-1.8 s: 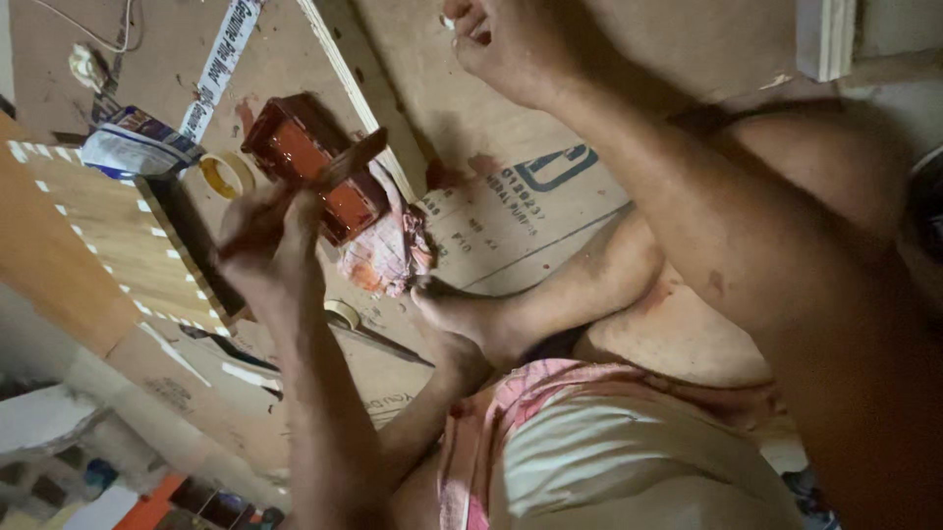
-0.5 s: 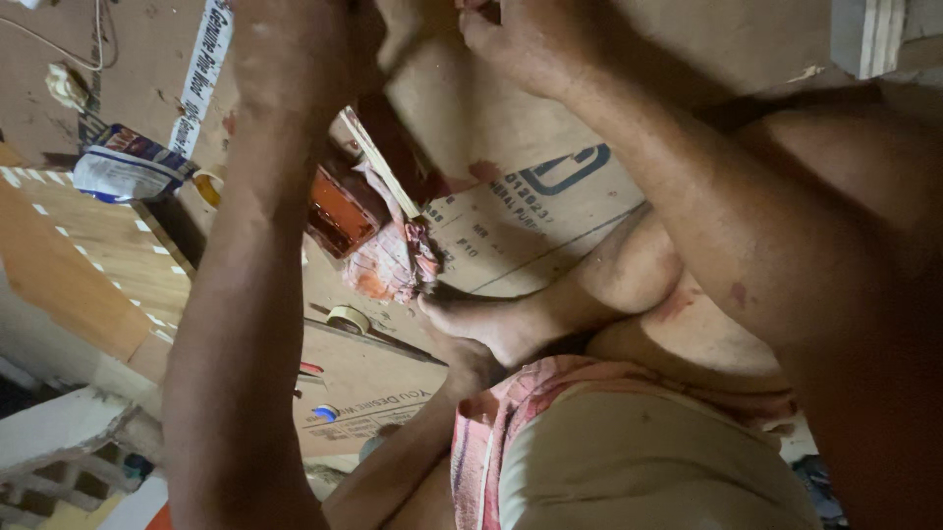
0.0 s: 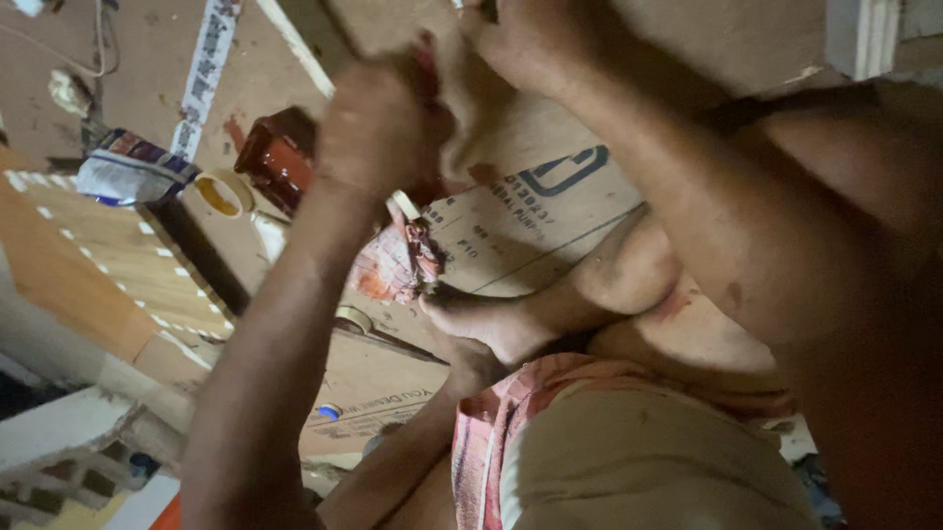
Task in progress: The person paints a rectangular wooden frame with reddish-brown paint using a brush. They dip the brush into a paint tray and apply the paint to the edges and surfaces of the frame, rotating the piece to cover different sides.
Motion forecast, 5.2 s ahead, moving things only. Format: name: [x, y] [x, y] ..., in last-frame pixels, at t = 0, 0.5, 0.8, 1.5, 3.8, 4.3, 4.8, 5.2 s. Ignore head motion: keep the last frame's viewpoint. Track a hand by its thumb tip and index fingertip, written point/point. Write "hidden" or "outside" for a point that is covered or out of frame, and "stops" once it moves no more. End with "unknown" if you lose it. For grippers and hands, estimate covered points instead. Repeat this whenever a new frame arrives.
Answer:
red-handled paintbrush: [424, 62] [457, 90] [408, 42] hidden hidden hidden hidden hidden
small white stub, like a cigarette butt: hidden outside outside [485, 10] stops
left hand: [439, 109]/[419, 82] [443, 118]/[428, 100] [434, 90]/[419, 69] [362, 0]/outside unknown

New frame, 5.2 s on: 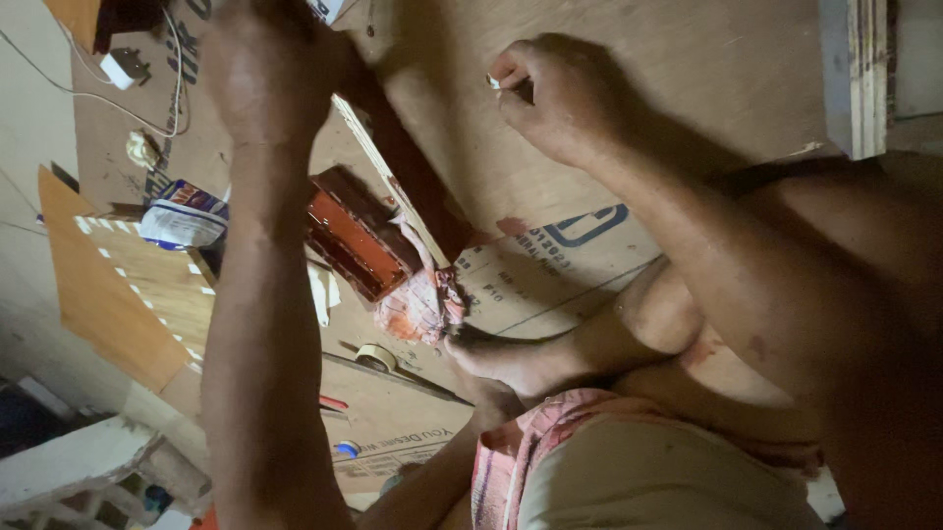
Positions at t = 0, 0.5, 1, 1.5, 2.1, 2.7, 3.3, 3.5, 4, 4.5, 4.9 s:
red-handled paintbrush: hidden [293, 21] [272, 60] [253, 96] [247, 105] [258, 105] [282, 110] [322, 182] [326, 258] [326, 287] [336, 297]
left hand: [302, 19]/[307, 15] [326, 34]/[322, 41] outside [263, 104]/[246, 97] [250, 113]/[244, 122] [261, 104]/[253, 113] [285, 114]/[276, 120] [319, 186]/[312, 193] [325, 263]/[321, 265] [332, 291]/[328, 290] [326, 298]/[324, 297]

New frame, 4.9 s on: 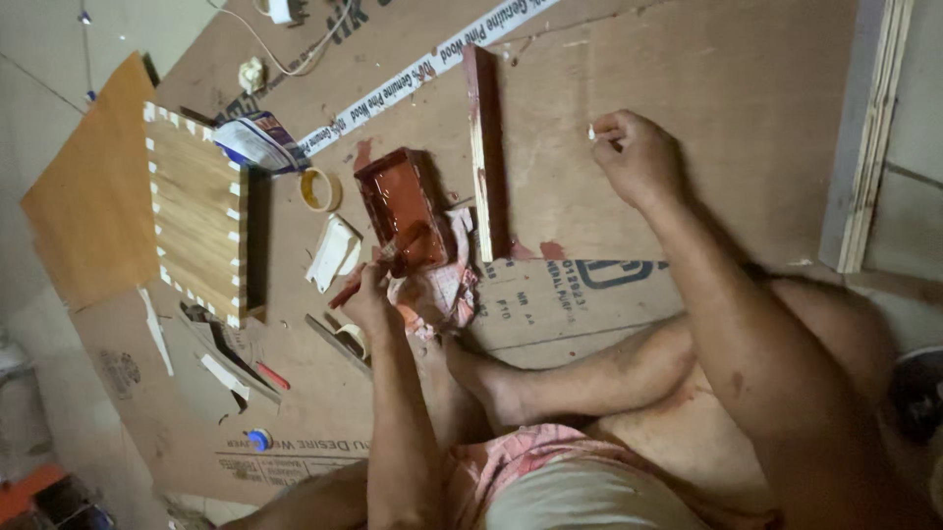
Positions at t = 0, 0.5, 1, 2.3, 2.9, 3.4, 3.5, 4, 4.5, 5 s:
red-handled paintbrush: [377, 266] [414, 160] [430, 225] [456, 288] [460, 314] [459, 328] [446, 312] [451, 297] [421, 215] [416, 16]
left hand: [369, 264]/[366, 263] [415, 159]/[406, 164] [434, 207]/[422, 217] [460, 279]/[448, 284] [462, 309]/[452, 314] [464, 317]/[454, 322] [453, 311]/[443, 317] [449, 300]/[440, 299] [438, 223]/[431, 212] [425, 18]/[421, 5]

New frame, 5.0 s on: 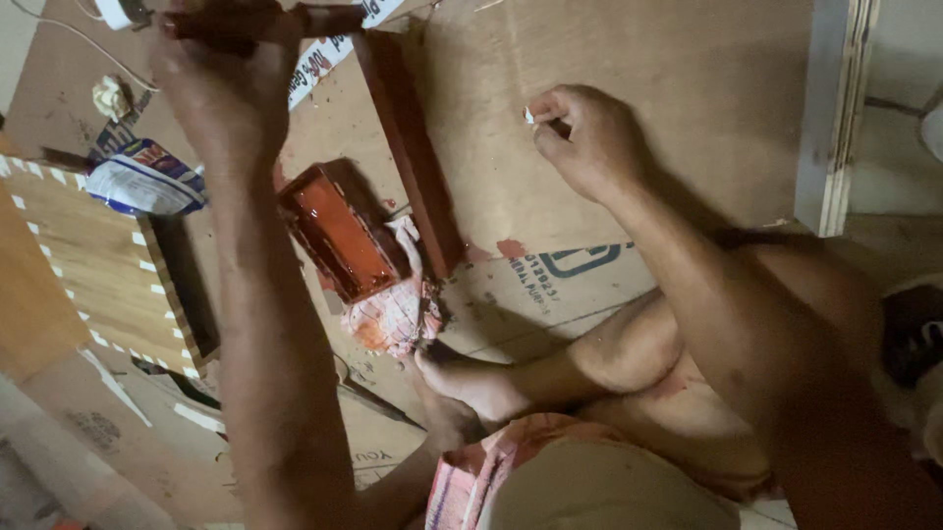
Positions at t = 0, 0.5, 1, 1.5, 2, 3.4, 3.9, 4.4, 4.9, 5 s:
red-handled paintbrush: [273, 22] outside outside outside outside [294, 49] [307, 82] [322, 115] [292, 115] [303, 99]
small white stub, like a cigarette butt: [529, 116] [527, 111] [548, 96] [560, 114] [561, 109] [564, 115] [562, 110] [568, 109] [566, 117] [565, 118]
left hand: [285, 22]/[274, 8] outside outside outside outside [290, 61]/[285, 53] [305, 99]/[281, 85] [298, 118]/[296, 113] [284, 114]/[274, 111] [297, 112]/[286, 105]
right hand: [541, 131]/[535, 111] [542, 128]/[538, 109] [562, 111]/[558, 94] [574, 128]/[569, 108] [573, 123]/[569, 102] [573, 127]/[570, 116] [573, 123]/[571, 108] [581, 126]/[577, 109] [579, 133]/[576, 114] [577, 134]/[574, 114]

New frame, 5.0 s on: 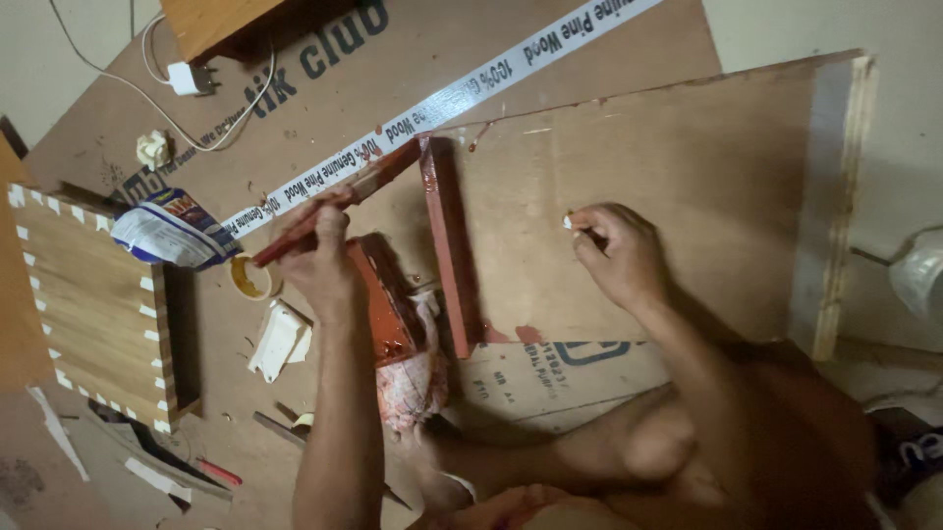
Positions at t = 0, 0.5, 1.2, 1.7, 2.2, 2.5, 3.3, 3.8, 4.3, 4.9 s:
red-handled paintbrush: [339, 203] [413, 265] [348, 358] [347, 350] [342, 353] [318, 324] [701, 98] [731, 104] [733, 66] [698, 116]
small white stub, like a cigarette butt: [569, 222] [556, 226] [541, 232] [551, 255] [518, 270] [513, 271] hidden hidden hidden hidden
left hand: [333, 214]/[323, 208] [417, 270]/[405, 260] [371, 349]/[340, 343] [353, 352]/[342, 346] [344, 343]/[336, 339] [311, 333]/[305, 335] [706, 97]/[695, 87] [725, 104]/[711, 98] [728, 66]/[709, 58] [689, 122]/[679, 117]
right hand: [579, 237]/[576, 220] [561, 236]/[561, 220] [544, 237]/[546, 226] [558, 256]/[556, 247] [522, 274]/[520, 260] [520, 281]/[516, 269] [527, 303]/[521, 290] [526, 291]/[521, 277] stops

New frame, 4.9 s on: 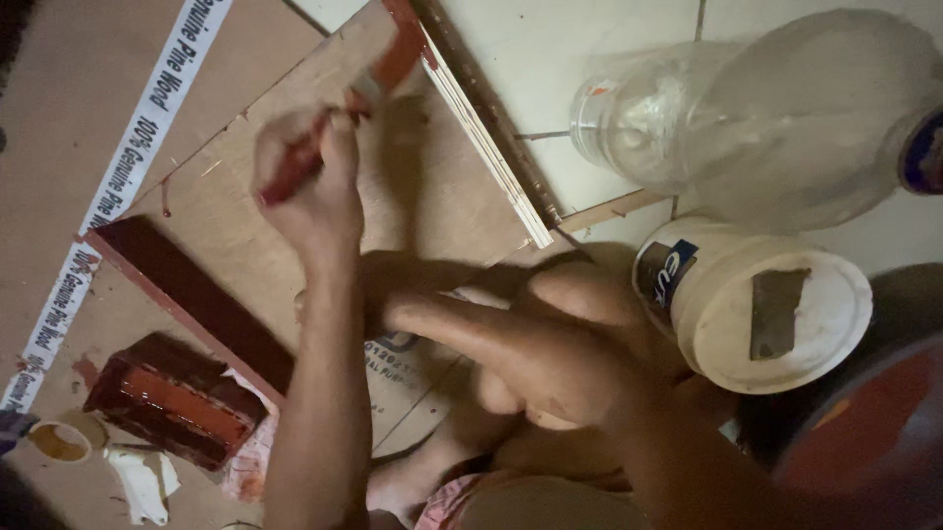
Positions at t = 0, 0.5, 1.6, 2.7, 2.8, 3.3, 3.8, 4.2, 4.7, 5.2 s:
red-handled paintbrush: [346, 112] [369, 150] [405, 214] [476, 281] [456, 267] [460, 256] [463, 268] [431, 187] [354, 99] [402, 237]
left hand: [341, 122]/[331, 122] [371, 167]/[356, 168] [406, 223]/[389, 219] [479, 280]/[465, 263] [471, 274]/[456, 257] [465, 270]/[451, 254] [473, 270]/[460, 254] [425, 196]/[423, 184] [347, 110]/[348, 126] [403, 247]/[399, 238]

